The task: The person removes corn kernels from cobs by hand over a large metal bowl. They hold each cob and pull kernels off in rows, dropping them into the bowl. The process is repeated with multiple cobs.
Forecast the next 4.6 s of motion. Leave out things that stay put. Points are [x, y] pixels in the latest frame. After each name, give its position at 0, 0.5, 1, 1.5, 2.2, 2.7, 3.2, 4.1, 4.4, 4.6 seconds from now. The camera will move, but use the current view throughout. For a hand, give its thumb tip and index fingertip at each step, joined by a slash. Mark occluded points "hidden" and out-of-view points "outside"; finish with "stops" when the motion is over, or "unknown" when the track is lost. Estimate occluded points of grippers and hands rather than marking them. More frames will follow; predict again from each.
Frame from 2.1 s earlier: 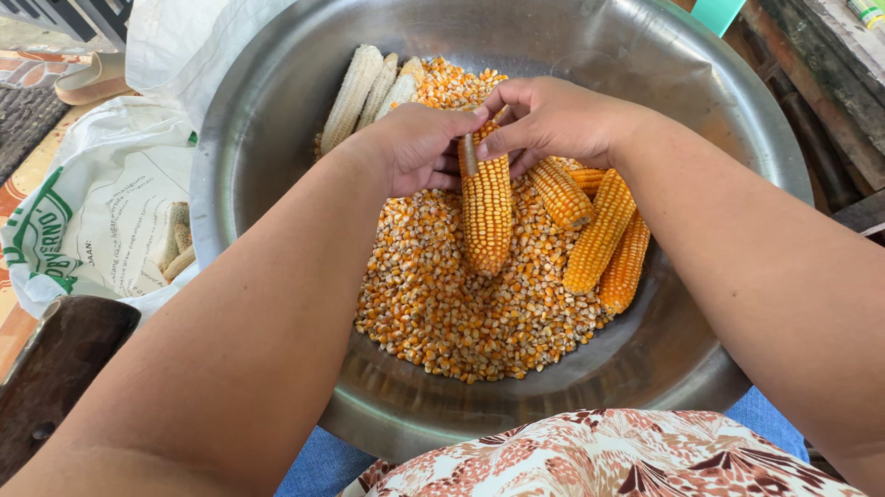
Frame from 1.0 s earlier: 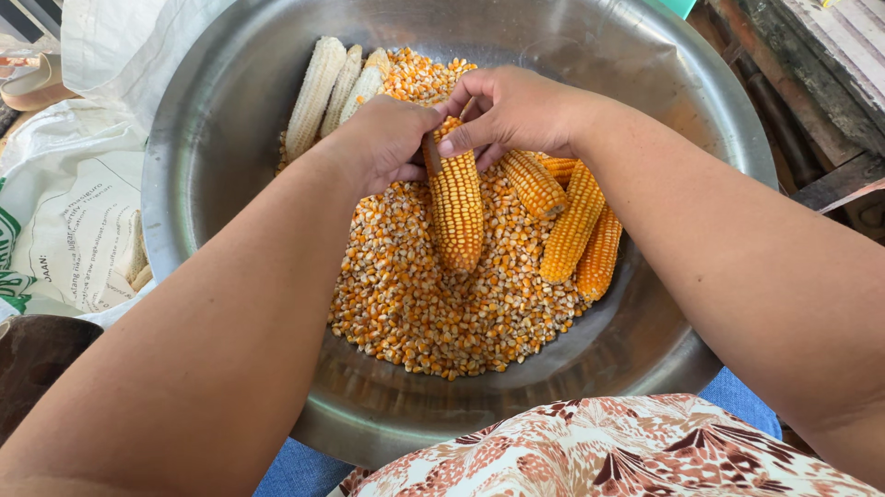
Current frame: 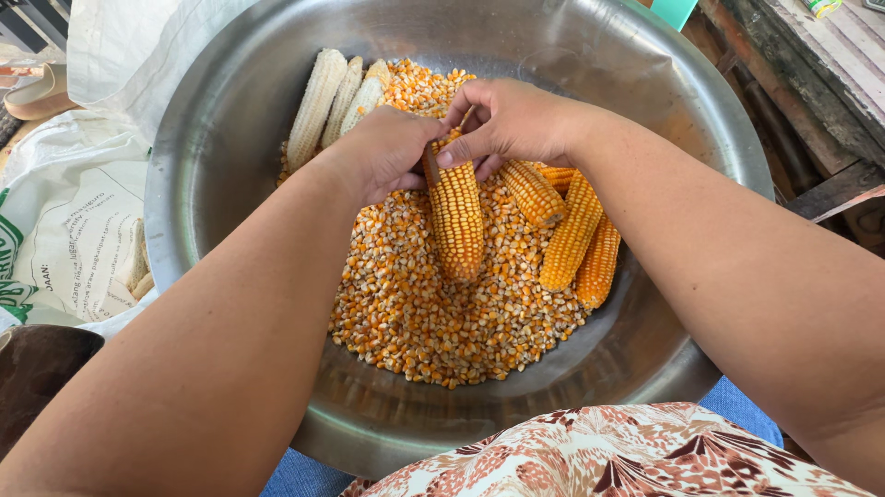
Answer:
left hand: [450, 122]/[457, 138] [446, 130]/[456, 135] [457, 145]/[466, 144] [449, 138]/[459, 141] [459, 150]/[465, 151] [462, 154]/[467, 155] [465, 155]/[467, 154] [472, 155]/[471, 158] [459, 143]/[468, 148] [449, 143]/[459, 150]
right hand: [444, 159]/[446, 133] [463, 146]/[454, 132] [462, 131]/[456, 134] [457, 136]/[454, 141] [464, 139]/[456, 139] [474, 140]/[461, 140] [464, 134]/[457, 141] [455, 135]/[461, 141] [460, 129]/[460, 144] [457, 137]/[460, 147]

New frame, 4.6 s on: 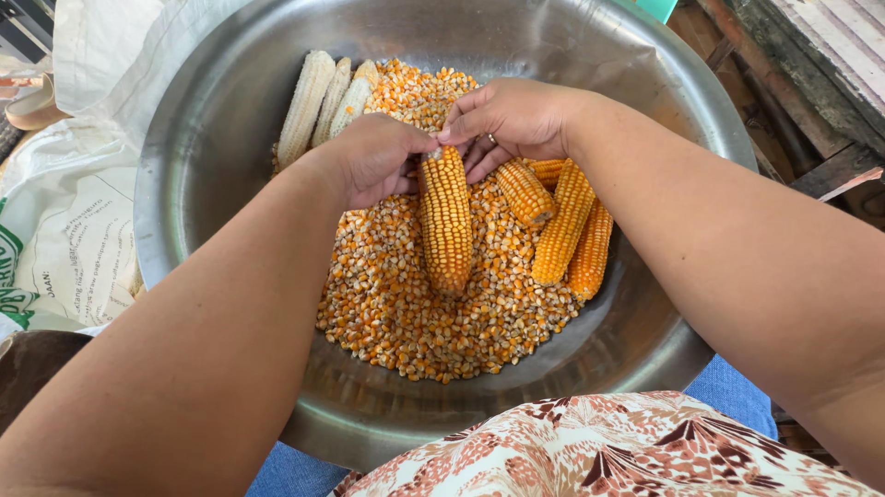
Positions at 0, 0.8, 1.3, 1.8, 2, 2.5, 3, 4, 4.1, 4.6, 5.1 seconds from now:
partly shelled orange corn cob: [445, 218] [445, 237] [453, 237] [447, 153] [448, 157] [449, 161] [451, 165] stops
left hand: [436, 139]/[447, 146] [438, 154]/[454, 148] [441, 156]/[457, 150] [468, 124]/[463, 137] [471, 125]/[458, 140] [471, 128]/[453, 145] [488, 144]/[451, 143] [439, 100]/[467, 145] [441, 106]/[460, 144] [438, 116]/[457, 144] [438, 111]/[452, 142]
right hand: [443, 133]/[447, 143] [433, 145]/[436, 160] [445, 168]/[434, 168] [460, 71]/[452, 95] [454, 78]/[437, 96] [445, 89]/[430, 100] [446, 91]/[435, 107] [447, 97]/[430, 107] [445, 103]/[429, 112] [453, 105]/[426, 110] [448, 109]/[429, 113]

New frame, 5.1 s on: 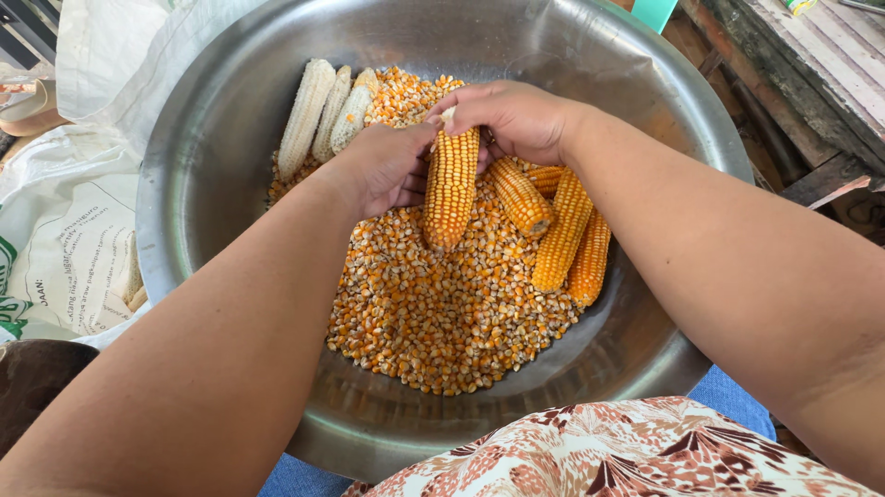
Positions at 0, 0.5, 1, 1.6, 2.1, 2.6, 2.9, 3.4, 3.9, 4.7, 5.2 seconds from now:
left hand: [439, 120]/[453, 151] [441, 124]/[461, 150] [450, 120]/[470, 147] [449, 129]/[464, 155] [441, 132]/[458, 151] [443, 136]/[464, 154] [438, 140]/[448, 155] [440, 144]/[449, 158] [438, 138]/[448, 156] [459, 142]/[464, 158] [454, 124]/[457, 159]
right hand: [449, 119]/[430, 122] [460, 115]/[427, 120] [450, 107]/[431, 122] [448, 115]/[429, 125] [448, 118]/[428, 123] [448, 121]/[430, 126] [445, 133]/[428, 131] [457, 136]/[425, 129] [463, 124]/[424, 126] [458, 119]/[429, 125] [460, 106]/[433, 121]

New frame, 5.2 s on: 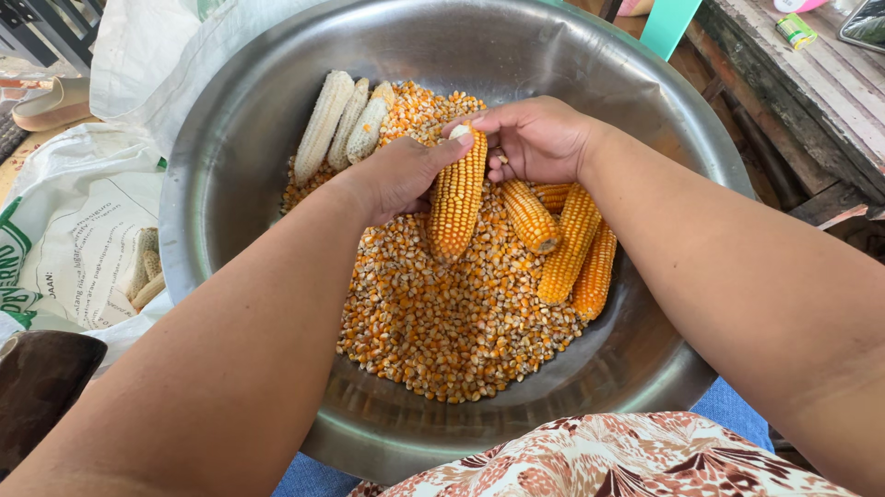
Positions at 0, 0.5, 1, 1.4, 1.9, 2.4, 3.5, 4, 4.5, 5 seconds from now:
left hand: [470, 136]/[469, 170] [467, 134]/[468, 173] [464, 139]/[469, 168] [464, 137]/[472, 167] [457, 138]/[467, 167] [456, 142]/[468, 165] [454, 150]/[464, 166] stops
right hand: [475, 120]/[448, 133] [470, 120]/[449, 136] [471, 115]/[454, 136] [462, 121]/[454, 135] [463, 136]/[451, 141] [469, 143]/[442, 132] [469, 149]/[445, 138] [470, 149]/[442, 137] [470, 153]/[440, 137] [464, 157]/[435, 137]

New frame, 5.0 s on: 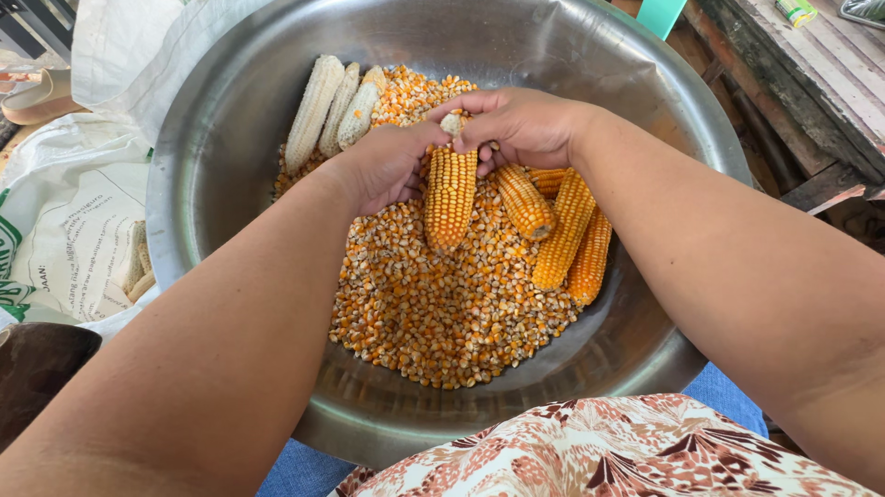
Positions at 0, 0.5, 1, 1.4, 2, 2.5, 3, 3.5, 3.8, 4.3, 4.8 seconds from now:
partly shelled orange corn cob: [451, 182] [453, 183] [455, 183] [457, 179] [444, 131] [445, 150] [444, 154] stops
left hand: [447, 136]/[461, 151] [448, 140]/[468, 150] [447, 141]/[464, 153] [451, 136]/[460, 148] [464, 136]/[444, 106] [469, 157]/[437, 141] [469, 159]/[451, 141] [471, 163]/[450, 148] [445, 133]/[449, 145] [446, 139]/[442, 150] [443, 141]/[446, 152]
right hand: [459, 143]/[430, 123] [462, 141]/[432, 126] [465, 140]/[434, 128] [462, 137]/[439, 122] [462, 115]/[438, 94] [457, 123]/[452, 131] [465, 130]/[450, 134] [462, 130]/[458, 141] [463, 129]/[456, 141] [459, 130]/[447, 141] [458, 130]/[454, 145]

